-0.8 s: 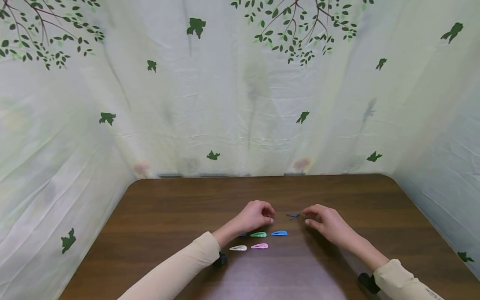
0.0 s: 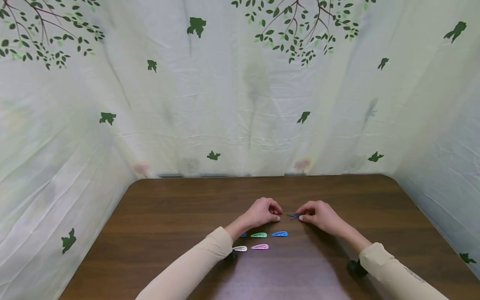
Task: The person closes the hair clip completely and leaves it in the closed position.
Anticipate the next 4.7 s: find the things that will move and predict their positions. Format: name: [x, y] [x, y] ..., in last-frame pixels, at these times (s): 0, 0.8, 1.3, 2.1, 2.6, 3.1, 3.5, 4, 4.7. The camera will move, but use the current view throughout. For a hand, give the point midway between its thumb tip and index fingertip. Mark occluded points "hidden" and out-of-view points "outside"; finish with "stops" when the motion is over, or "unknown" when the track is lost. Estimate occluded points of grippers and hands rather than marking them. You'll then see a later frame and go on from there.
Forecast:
blue snap hair clip: [294, 216] [292, 211] [283, 209] [276, 215] [269, 229] [266, 234] stops
left hand: [275, 216] [269, 213] [263, 210] [255, 219] [255, 231] [255, 236] stops
right hand: [291, 215] [287, 211] [280, 210] [273, 218] [268, 231] [264, 235] [263, 236] [263, 237] [264, 233]

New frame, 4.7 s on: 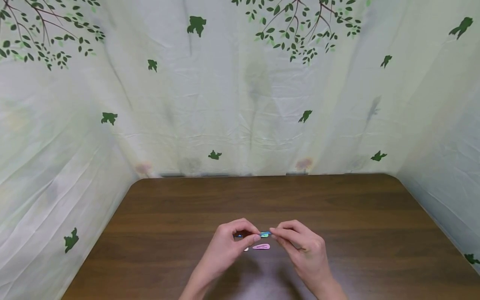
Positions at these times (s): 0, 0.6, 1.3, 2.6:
blue snap hair clip: [265, 233] [269, 234] [277, 236] [284, 242]
left hand: [254, 237] [255, 236] [263, 237] [269, 242]
right hand: [265, 233] [266, 234] [274, 238] [281, 242]

